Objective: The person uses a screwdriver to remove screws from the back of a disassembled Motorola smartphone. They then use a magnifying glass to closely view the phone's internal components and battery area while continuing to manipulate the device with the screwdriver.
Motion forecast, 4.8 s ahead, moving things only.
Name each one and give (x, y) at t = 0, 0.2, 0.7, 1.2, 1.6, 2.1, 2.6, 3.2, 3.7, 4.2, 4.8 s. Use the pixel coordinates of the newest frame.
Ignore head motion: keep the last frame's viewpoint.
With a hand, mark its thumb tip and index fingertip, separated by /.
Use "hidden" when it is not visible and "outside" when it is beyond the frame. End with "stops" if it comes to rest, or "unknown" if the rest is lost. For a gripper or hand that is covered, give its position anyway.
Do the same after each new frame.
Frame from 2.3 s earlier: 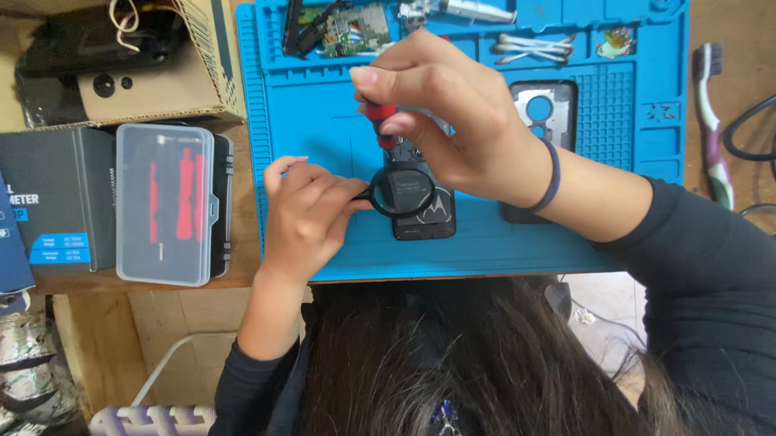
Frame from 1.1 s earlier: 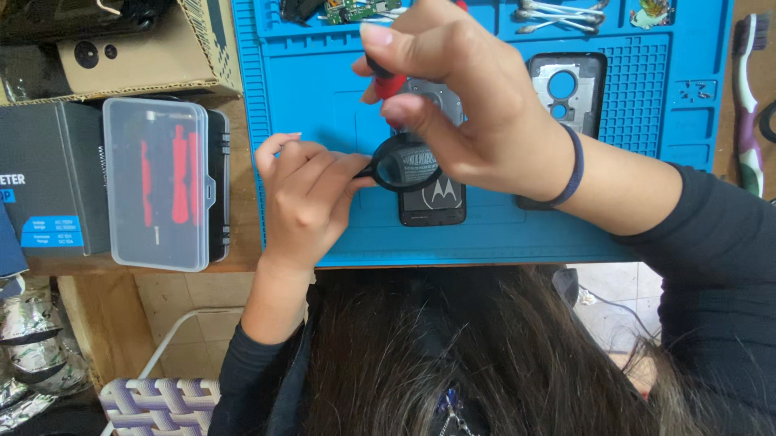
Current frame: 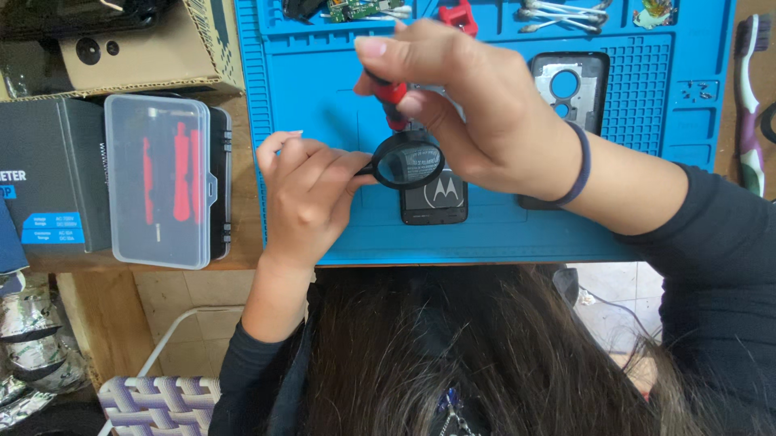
red and black screwdriver: (392, 97) (391, 94) (394, 90) (409, 80) (397, 96) (403, 76) (403, 89) (399, 99) (405, 96) (435, 60) (427, 70)
right hand: (409, 92)/(374, 57) (378, 139)/(374, 52) (397, 118)/(381, 53) (402, 86)/(409, 36) (402, 127)/(380, 52) (412, 92)/(397, 26) (391, 103)/(395, 46) (390, 146)/(399, 65) (420, 102)/(409, 72) (462, 19)/(448, 5) (442, 40)/(436, 9)

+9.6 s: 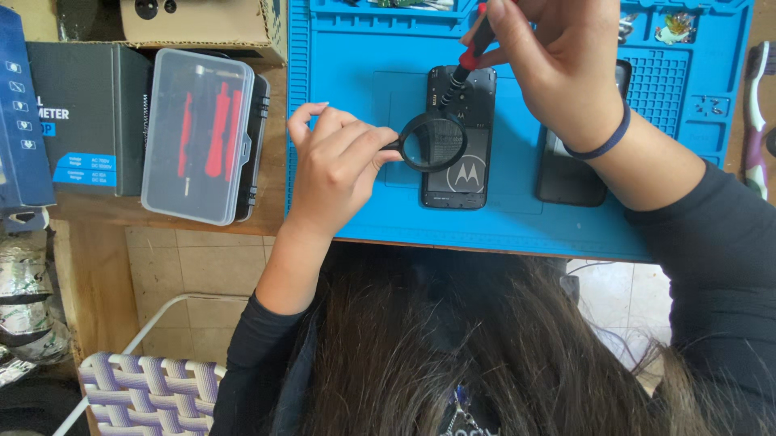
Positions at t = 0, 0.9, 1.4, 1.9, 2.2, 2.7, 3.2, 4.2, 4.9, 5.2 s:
red and black screwdriver: (478, 45) (493, 21) (472, 44) (444, 73) (448, 71) (451, 53) (440, 71) (480, 24) (474, 33) (470, 34)
right hand: (494, 20)/outside (477, 33)/outside (462, 75)/(505, 8) (468, 93)/(458, 47) (426, 119)/(467, 39) (437, 102)/(476, 23) (452, 76)/(456, 38) (498, 10)/outside (487, 22)/outside (485, 22)/outside

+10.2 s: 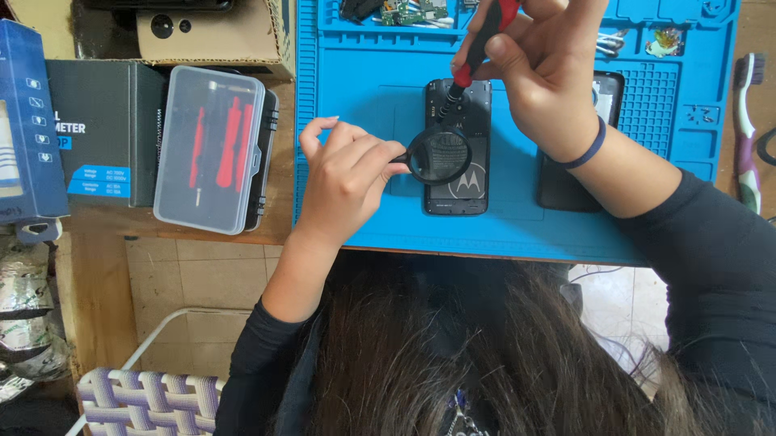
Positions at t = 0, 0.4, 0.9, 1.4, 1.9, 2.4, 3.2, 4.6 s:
red and black screwdriver: (475, 53) (494, 40) (485, 64) (497, 74) (492, 73) (486, 78) (485, 82) hidden
black magnifying glass: (433, 155) (394, 128) (376, 112) (368, 108) stops
opened Motorola smartphone: (457, 147) (457, 147) (457, 147) (457, 147) (457, 147) (457, 147) (461, 146) (477, 153)
left hand: (406, 160)/(400, 158) (374, 142)/(362, 138) (367, 136)/(353, 135) (417, 134)/(418, 138) (434, 117)/(432, 148) (440, 118)/(434, 139) (435, 126)/(432, 125) (445, 136)/(445, 131)
right hand: (490, 43)/outside (518, 27)/outside (478, 53)/outside (482, 58)/(494, 25) (478, 58)/(492, 17) (472, 59)/(497, 52) (465, 64)/(487, 54) unknown

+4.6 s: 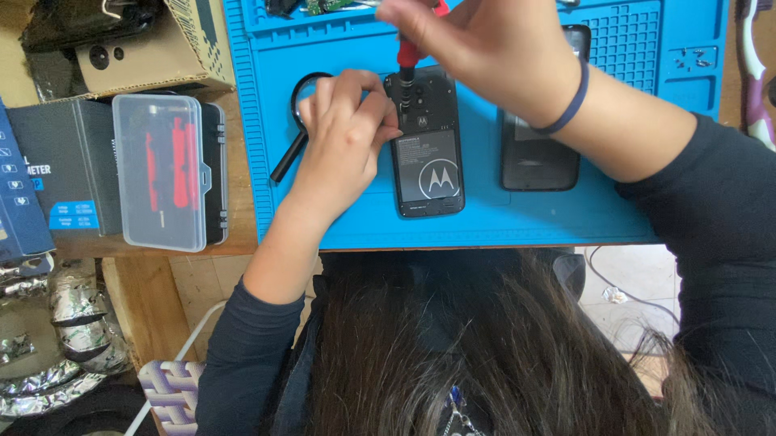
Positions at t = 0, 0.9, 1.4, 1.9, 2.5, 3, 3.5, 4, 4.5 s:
red and black screwdriver: hidden (385, 65) (386, 72) (389, 63) outside (416, 66) (406, 118) (406, 102) (402, 97)
left hand: (390, 126)/(385, 123) (385, 126)/(386, 124) (389, 124)/(387, 114) (386, 128)/(384, 120) (392, 129)/(382, 129) (374, 131)/(360, 129) (380, 130)/(367, 141) (380, 122)/(377, 139) (379, 120)/(367, 149)

